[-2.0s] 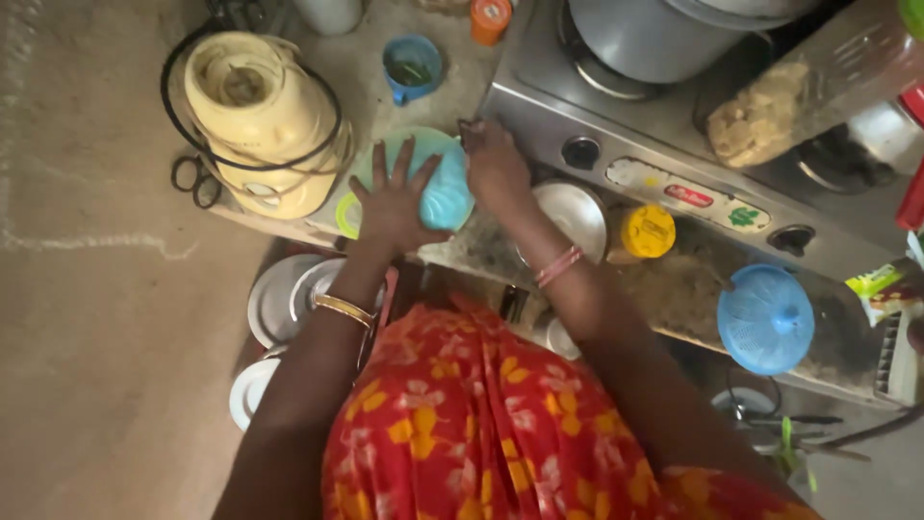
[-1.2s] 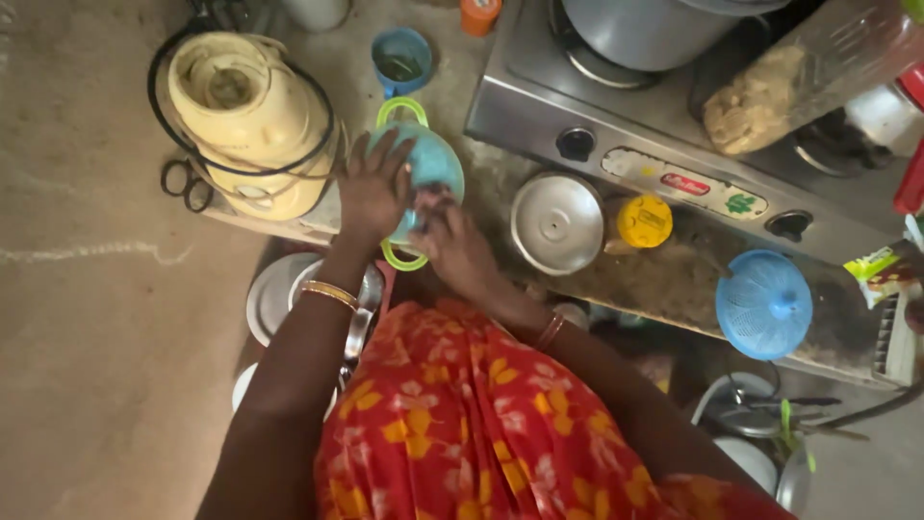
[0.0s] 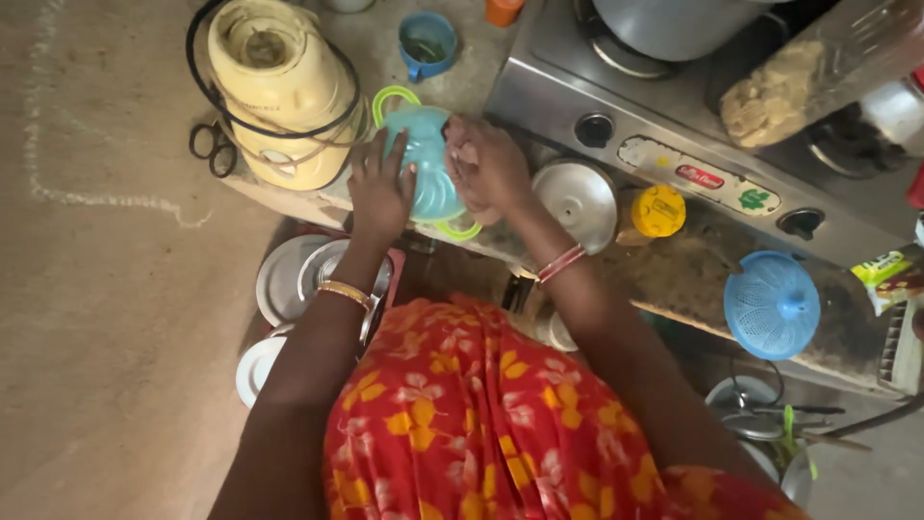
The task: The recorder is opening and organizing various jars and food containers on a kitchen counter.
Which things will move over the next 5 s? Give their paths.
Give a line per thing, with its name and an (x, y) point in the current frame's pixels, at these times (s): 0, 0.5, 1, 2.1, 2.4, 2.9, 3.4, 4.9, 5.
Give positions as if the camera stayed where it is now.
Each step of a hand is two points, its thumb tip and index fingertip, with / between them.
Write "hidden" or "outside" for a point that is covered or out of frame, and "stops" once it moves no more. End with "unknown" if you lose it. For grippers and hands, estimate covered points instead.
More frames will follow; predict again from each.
green basket with light blue domed lid: (426, 162) (428, 159) (427, 160) (415, 154) (414, 157) (417, 154) (421, 151) (427, 55) (432, 74)
pink and black cloth: (465, 159) (454, 148) (451, 170) (421, 115) (396, 145) (428, 160) (450, 188) (508, 136) (533, 96)
left hand: (416, 169)/(405, 132) (442, 204)/(404, 126) (436, 203)/(391, 121) (435, 204)/(360, 134) (434, 207)/(361, 136) (436, 208)/(362, 137) (438, 204)/(363, 139) (333, 95)/(379, 63) (347, 107)/(394, 75)
right hand: (445, 173)/(440, 156) (448, 152)/(441, 144) (440, 175)/(437, 163) (413, 124)/(403, 114) (405, 166)/(400, 161) (434, 171)/(426, 164) (454, 196)/(449, 180) (480, 156)/(477, 139) (529, 112)/(513, 98)

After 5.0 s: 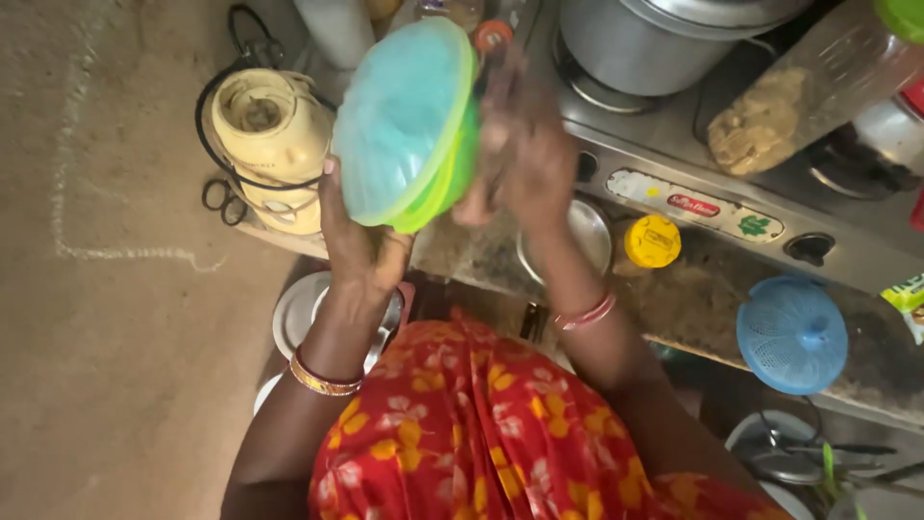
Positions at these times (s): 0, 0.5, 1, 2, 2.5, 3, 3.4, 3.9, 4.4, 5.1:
green basket with light blue domed lid: (406, 123) (373, 84) (204, 30) (153, 40) (168, 82) stops
pink and black cloth: (491, 137) (446, 200) (346, 50) (292, 16) outside (464, 13) (394, 43) (387, 164) (413, 109) (409, 100)
clear dispenser bottle with blue lid: hidden hidden hidden outside outside (313, 27) (353, 59) (323, 98) (357, 112) (361, 75)
left hand: (325, 157)/(371, 126) (310, 122)/(310, 86) (244, 112)/(183, 105) (267, 97)/(193, 97) (326, 175)/(302, 146) (269, 12)/outside (387, 83)/(375, 39) (325, 98)/(340, 51) (310, 118)/(318, 84) (285, 45)/(274, 0)
right hand: (488, 152)/(473, 140) (456, 153)/(456, 115) outside outside outside (441, 23)/outside (393, 94)/(387, 56) (380, 188)/(365, 149) (382, 130)/(387, 92) (400, 100)/(402, 67)

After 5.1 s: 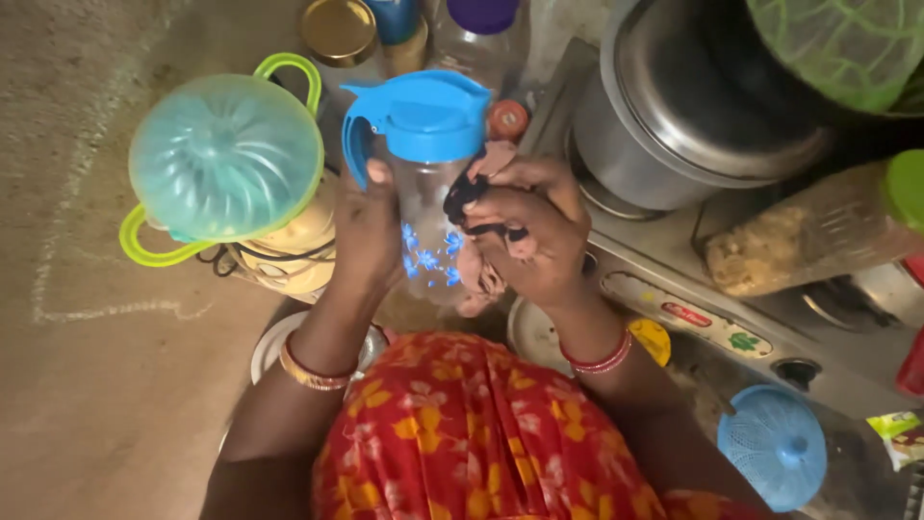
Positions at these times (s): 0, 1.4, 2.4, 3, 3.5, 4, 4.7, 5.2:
pink and black cloth: (481, 224) (517, 230) (496, 234) (501, 254) (513, 193) (558, 137) (587, 162) (536, 156)
clear dispenser bottle with blue lid: (430, 185) (463, 201) (442, 212) (448, 217) (454, 123) (484, 85) (508, 123) (482, 101)
left hand: (378, 160)/(363, 111) (484, 268)/(423, 123) (464, 284)/(468, 179) (473, 277)/(466, 160) (483, 201)/(467, 69) (478, 141)/outside (503, 181)/(498, 42) (469, 156)/(450, 12)
right hand: (471, 221)/(482, 200) (524, 197)/(525, 162) (486, 251)/(486, 227) (492, 236)/(493, 212) (518, 163)/(514, 141) (525, 64)/(523, 29) (543, 61)/(545, 32) (514, 96)/(515, 69)

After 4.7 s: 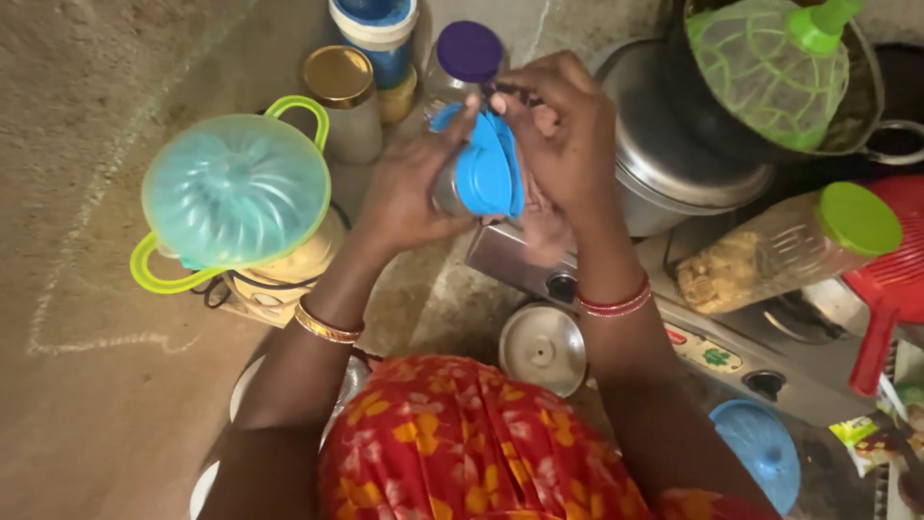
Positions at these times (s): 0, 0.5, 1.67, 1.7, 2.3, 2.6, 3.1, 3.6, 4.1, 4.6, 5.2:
pink and black cloth: (541, 195) (498, 191) (478, 182) (474, 181) (419, 127) (394, 135) (369, 138) (456, 212) (469, 321) (497, 303) (486, 286)
clear dispenser bottle with blue lid: (474, 166) (451, 148) (428, 136) (418, 133) (342, 34) (308, 28) (275, 29) (387, 313) (382, 321) (381, 307) (381, 307)
white jar with gold lid: (344, 101) (344, 101) (344, 101) (344, 101) hidden hidden hidden (385, 145) (432, 288) (440, 300) (440, 300)
left hand: (473, 218)/(462, 101) (442, 198)/(421, 78) (462, 159)/(439, 116) (456, 152)/(436, 115) (395, 53)/(278, 2) (356, 44)/outside (329, 57)/(227, 11) (414, 350)/(389, 284) (402, 337)/(369, 298) (424, 373)/(412, 342) (457, 290)/(448, 254)
right hand: (498, 115)/(498, 93) (476, 142)/(476, 121) (487, 154)/(492, 128) (496, 151)/(493, 129) (401, 80)/(398, 53) (342, 49)/(338, 15) (333, 99)/(322, 46) (429, 203)/(397, 108) (450, 324)/(433, 248) (506, 298)/(483, 266) (480, 306)/(477, 264)

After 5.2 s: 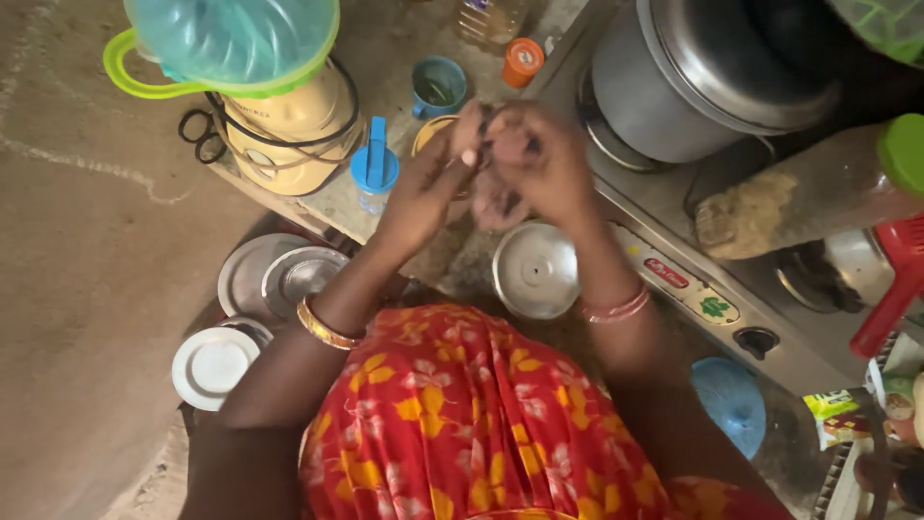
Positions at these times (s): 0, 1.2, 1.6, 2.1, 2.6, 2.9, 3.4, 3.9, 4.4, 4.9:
pink and black cloth: (495, 162) (449, 176) (449, 182) (454, 152) (490, 177) (505, 152) (484, 181) (515, 203) (572, 198) (589, 136)
white jar with gold lid: (437, 147) (443, 153) (439, 150) (447, 161) (456, 161) (460, 160) (457, 149) (458, 156) (486, 153) (617, 75)
left hand: (462, 160)/(459, 118) (477, 202)/(407, 122) (470, 200)/(396, 118) (473, 205)/(412, 122) (478, 205)/(413, 126) (477, 203)/(410, 127) (474, 198)/(402, 122) (475, 200)/(427, 113) (494, 156)/(483, 57) (582, 99)/outside
right hand: (485, 183)/(491, 131) (450, 188)/(422, 147) (446, 190)/(414, 141) (460, 161)/(442, 138) (491, 172)/(470, 139) (504, 160)/(488, 134) (491, 188)/(464, 157) (498, 199)/(492, 168) (569, 181)/(585, 152) (607, 106)/(631, 79)

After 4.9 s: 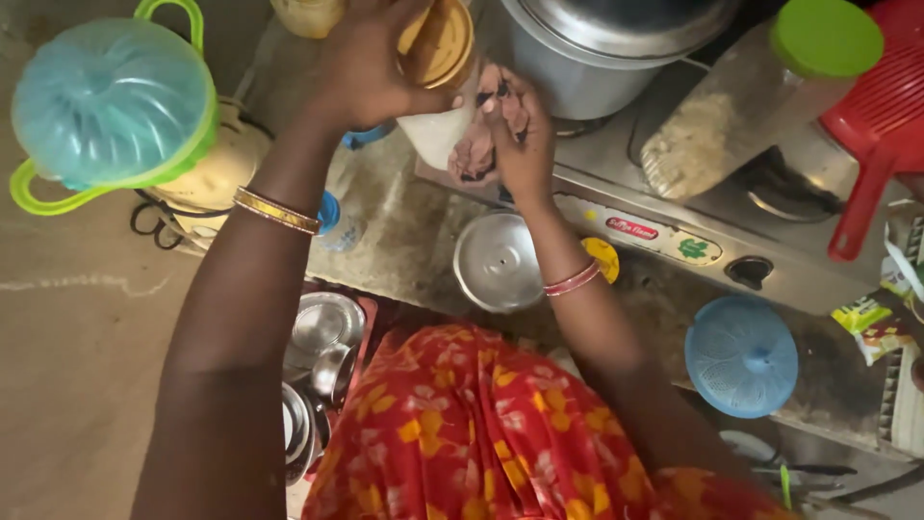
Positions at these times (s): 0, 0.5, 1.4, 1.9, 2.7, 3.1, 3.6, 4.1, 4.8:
pink and black cloth: (484, 133) (484, 134) (428, 149) (470, 200) (458, 216) (437, 249) (443, 244) (450, 233) (441, 265)
white jar with gold lid: (436, 84) (437, 72) (364, 113) (401, 211) (399, 219) (395, 226) (393, 226) (408, 212) (411, 227)
left hand: (450, 105)/outside (443, 107)/outside (349, 149)/(361, 89) (381, 240)/(375, 164) (441, 239)/(360, 180) (419, 238)/(416, 187) (427, 248)/(426, 209) (423, 242)/(437, 214) (427, 229)/(413, 181)
right hand: (489, 100)/(502, 67) (482, 106)/(490, 75) (418, 194)/(411, 144) (459, 143)/(453, 119) (441, 183)/(440, 165) (436, 216)/(434, 188) (443, 237)/(454, 207) (457, 232)/(465, 204) (441, 237)/(444, 217)

